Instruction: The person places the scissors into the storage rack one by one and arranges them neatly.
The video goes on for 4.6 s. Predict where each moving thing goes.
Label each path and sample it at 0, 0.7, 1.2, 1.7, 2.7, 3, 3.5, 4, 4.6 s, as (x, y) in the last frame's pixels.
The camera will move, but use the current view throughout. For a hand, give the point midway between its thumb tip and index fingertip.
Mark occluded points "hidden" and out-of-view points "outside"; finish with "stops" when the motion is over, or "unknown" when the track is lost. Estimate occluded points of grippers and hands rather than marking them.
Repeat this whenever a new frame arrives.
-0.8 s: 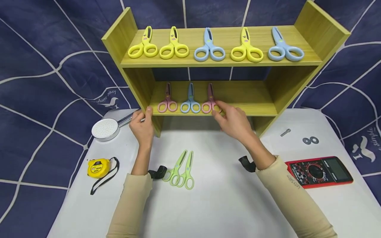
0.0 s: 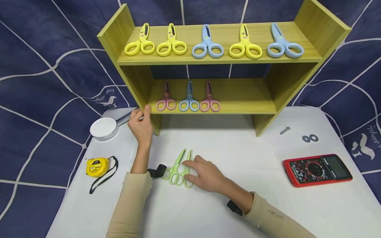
light green scissors: (187, 172) (188, 173) (192, 174) (210, 157) (232, 107) (229, 100) stops
light green scissors: (175, 169) (175, 169) (175, 169) (175, 169) (175, 169) (175, 169) (175, 169) (175, 169) (181, 175)
right hand: (181, 172) (181, 187) (186, 187) (203, 170) (238, 108) (235, 102) (190, 148) (166, 183) (175, 188)

